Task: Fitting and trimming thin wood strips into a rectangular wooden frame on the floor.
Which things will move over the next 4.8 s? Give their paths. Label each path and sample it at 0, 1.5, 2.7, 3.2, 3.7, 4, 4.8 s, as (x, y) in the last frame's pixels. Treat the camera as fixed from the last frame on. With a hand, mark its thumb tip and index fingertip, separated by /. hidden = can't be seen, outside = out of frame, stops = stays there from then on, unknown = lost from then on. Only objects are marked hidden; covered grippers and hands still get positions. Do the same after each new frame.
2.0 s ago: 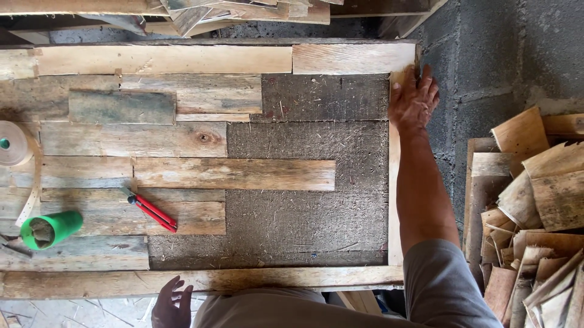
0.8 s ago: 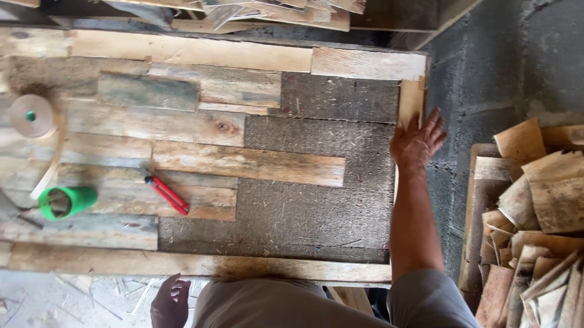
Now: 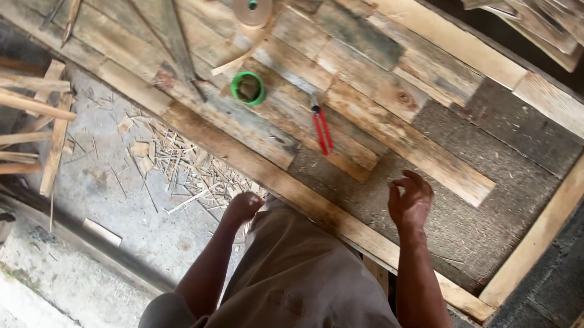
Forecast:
red utility knife: (321, 128) (254, 87) (222, 69) (225, 76) (313, 121) (298, 119) (308, 128)
roll of brown paper tape: (252, 8) (254, 17) (244, 18) (243, 20) (249, 29) stops
small piece of brown tape: hidden hidden hidden hidden (208, 89) (223, 109) (237, 110)
left hand: (264, 204)/(257, 204) (226, 75)/(227, 74) (215, 77)/(222, 59) (215, 70)/(216, 48) (212, 90)/(210, 88) (219, 108)/(222, 107) (230, 104)/(224, 86)
right hand: (393, 183)/(395, 183) (268, 97)/(266, 90) (246, 87)/(226, 66) (243, 95)/(229, 75) (316, 130)/(321, 125) (292, 118)/(294, 115) (245, 113)/(246, 110)

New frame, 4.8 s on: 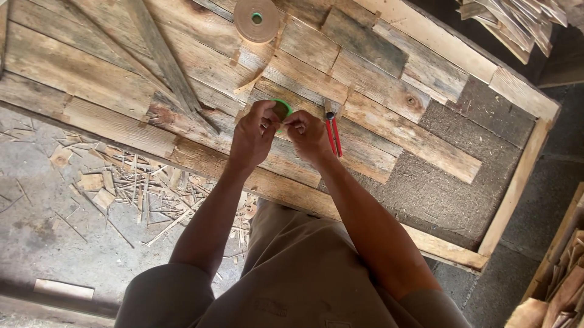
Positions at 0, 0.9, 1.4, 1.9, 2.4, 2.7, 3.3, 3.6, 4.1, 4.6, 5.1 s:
small piece of brown tape: (281, 127) (284, 114) (287, 112) (287, 109) (286, 112) (292, 115) (358, 164) (448, 167) (552, 107) (528, 86) (547, 82)
left hand: (278, 121)/(273, 102) (285, 112)/(260, 106) (274, 105)/(255, 104) (280, 115)/(277, 102) (276, 106)/(269, 93) (275, 105)/(272, 92) (314, 148)/(301, 128) (352, 164)/(342, 150) (346, 202)/(337, 194) (334, 197)/(326, 187) (338, 194)/(329, 185)
right hand: (285, 127)/(285, 124) (295, 119)/(301, 108) (300, 118)/(310, 107) (296, 113)/(303, 102) (299, 128)/(290, 107) (298, 137)/(287, 112) (324, 146)/(323, 145) (393, 154)/(391, 152) (505, 108)/(502, 114) (491, 90)/(488, 97) (500, 89)/(495, 96)

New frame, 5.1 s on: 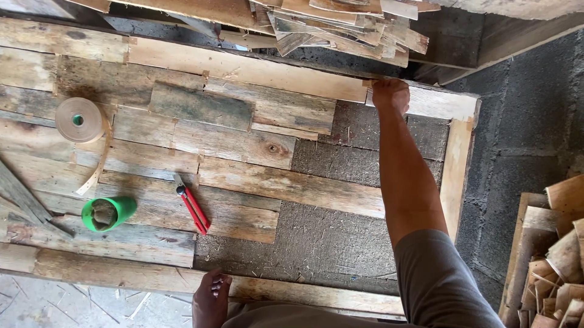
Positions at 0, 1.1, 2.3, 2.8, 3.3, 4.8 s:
small piece of brown tape: (368, 83) (371, 85) (363, 88) (353, 81) (353, 81) hidden
left hand: (229, 279)/(221, 270) (225, 279)/(216, 269) (224, 284)/(215, 273) (219, 285)/(210, 276) (208, 317)/(202, 318) (74, 233)/(68, 231)
right hand: (377, 80)/(381, 87) (365, 108)/(373, 81) (351, 103)/(371, 80) (358, 102)/(373, 86) (354, 127)/(369, 104) (151, 265)/(146, 252)

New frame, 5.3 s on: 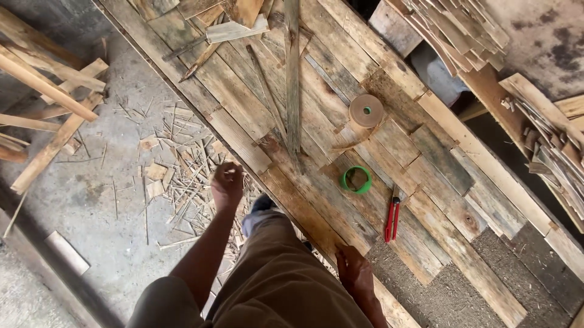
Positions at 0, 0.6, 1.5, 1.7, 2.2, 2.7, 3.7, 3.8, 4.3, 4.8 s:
wide grey weathered wood strip: hidden (176, 3) (185, 33) (230, 71) (315, 116) (322, 127) (323, 129) (324, 129) (323, 133) (334, 140)
long pale wood strip: hidden hidden hidden (172, 13) (172, 13) (172, 13) (190, 8) (202, 11) outside outside
orange-brown wood strip: (247, 11) (247, 11) (247, 11) (247, 11) (247, 11) (247, 11) (247, 11) outside outside (286, 8)
grey-brown mottled wood strip: (201, 6) (201, 6) (201, 6) (201, 6) (201, 6) (201, 6) (251, 32) (254, 40) (255, 43) (262, 41)
left hand: (239, 167)/(236, 167) (197, 51)/(197, 58) (197, 87)/(220, 75) (265, 154)/(266, 151) (238, 117)/(235, 119) (224, 56)/(221, 40) (227, 76)/(219, 57) (231, 78)/(226, 67) (228, 74)/(215, 64) (227, 70)/(219, 49)
right hand: (338, 253)/(338, 245) (321, 221)/(322, 213) (320, 211)/(320, 204) (311, 177)/(315, 164) (338, 197)/(339, 191) (345, 206)/(345, 201) (340, 206)/(343, 202) (340, 205)/(343, 201) (337, 211)/(341, 204) (338, 221)/(342, 216)

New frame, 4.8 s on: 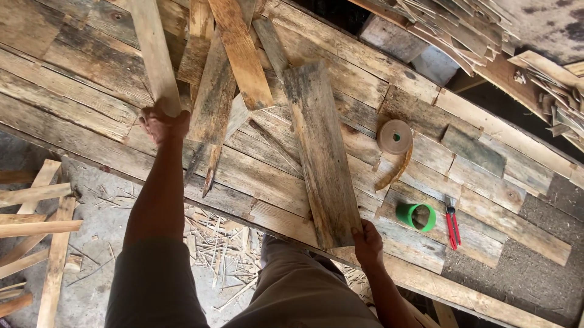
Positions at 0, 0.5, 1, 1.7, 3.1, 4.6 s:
wide grey weathered wood strip: (322, 155) (335, 154) (328, 169) (352, 181) stops
long pale wood strip: (153, 46) (201, 76) (330, 152) (447, 312) outside (567, 268)
orange-brown wood strip: (241, 51) (243, 65) (417, 177) stops
grey-brown mottled wood strip: (216, 84) (226, 96) (232, 123) stops
left hand: (180, 116)/(160, 97) (219, 160)/(208, 144) (286, 218)/(282, 199) (309, 287)/(319, 280) (439, 314)/(436, 301) (426, 299)/(413, 287)
right hand: (353, 229)/(353, 222) (354, 231)/(354, 223) (348, 241)/(351, 230) (389, 285)/(386, 275) outside (513, 246)/(512, 247)

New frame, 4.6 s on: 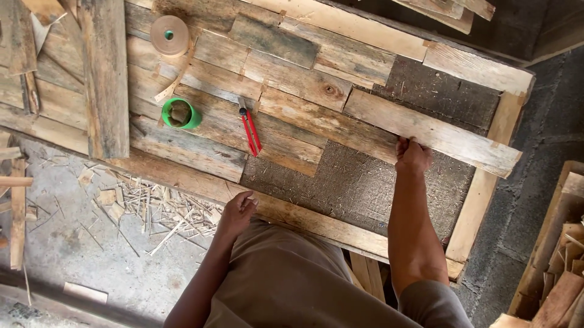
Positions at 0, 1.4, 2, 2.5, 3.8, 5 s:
long pale wood strip: (432, 133) (350, 165) (356, 172) (353, 186) (378, 148) (451, 94)
left hand: (255, 201)/(251, 193) (278, 124)/(278, 115) (259, 149)/(258, 154) (265, 166)/(264, 166) (291, 124)/(295, 115) (353, 75)/(361, 66)
right hand: (415, 136)/(416, 138) (383, 162)/(368, 153) (342, 191)/(349, 152) (338, 201)/(343, 166) (365, 162)/(377, 127) (432, 106)/(452, 74)

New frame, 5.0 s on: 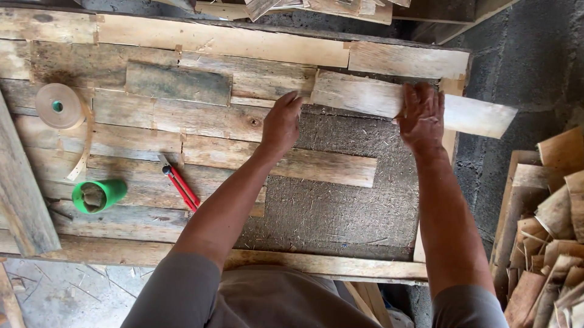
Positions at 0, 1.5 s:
long pale wood strip: (411, 104) (371, 119)
left hand: (294, 109)/(301, 97) (338, 110)/(345, 102)
right hand: (393, 119)/(407, 80) (399, 130)/(363, 136)

